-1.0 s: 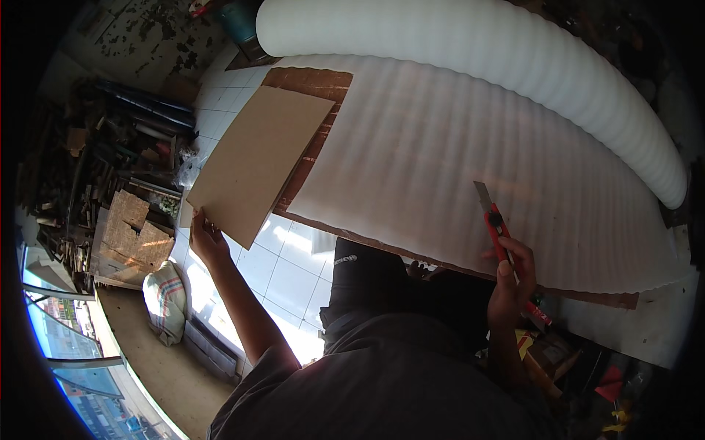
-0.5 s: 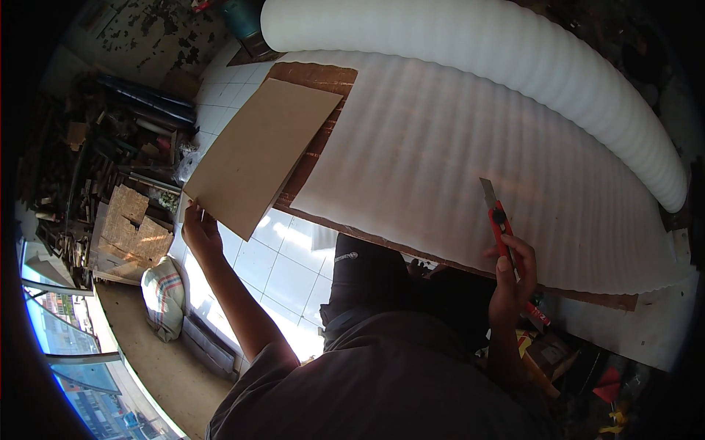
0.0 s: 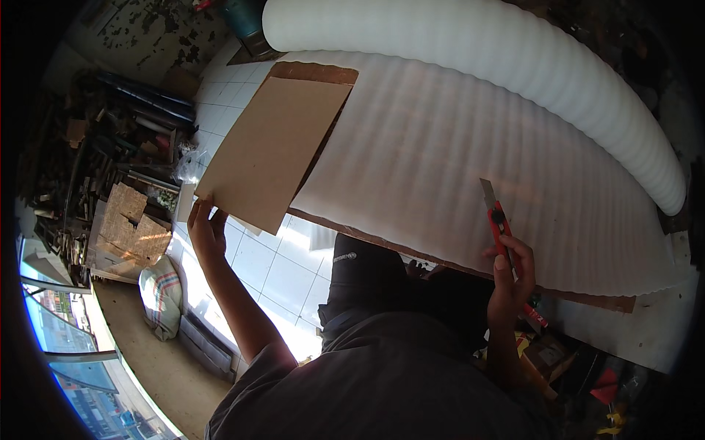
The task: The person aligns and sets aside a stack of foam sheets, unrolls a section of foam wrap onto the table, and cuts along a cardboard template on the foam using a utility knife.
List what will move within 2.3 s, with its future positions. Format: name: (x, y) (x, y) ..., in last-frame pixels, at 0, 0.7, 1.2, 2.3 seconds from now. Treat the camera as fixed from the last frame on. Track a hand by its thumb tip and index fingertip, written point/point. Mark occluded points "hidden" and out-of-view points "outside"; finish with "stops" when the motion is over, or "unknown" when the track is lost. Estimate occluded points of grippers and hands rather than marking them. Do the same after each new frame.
brown cardboard template: (273, 150) (318, 141) (388, 169) (397, 171)
red utility knife: (498, 221) (509, 216) (512, 195) (486, 162)
left hand: (204, 197)/(208, 190) (236, 202)/(239, 193) (326, 221)/(325, 212) (335, 226)/(348, 243)
right hand: (499, 257)/(504, 237) (511, 249)/(516, 230) (527, 226)/(518, 195) (461, 177)/(479, 167)

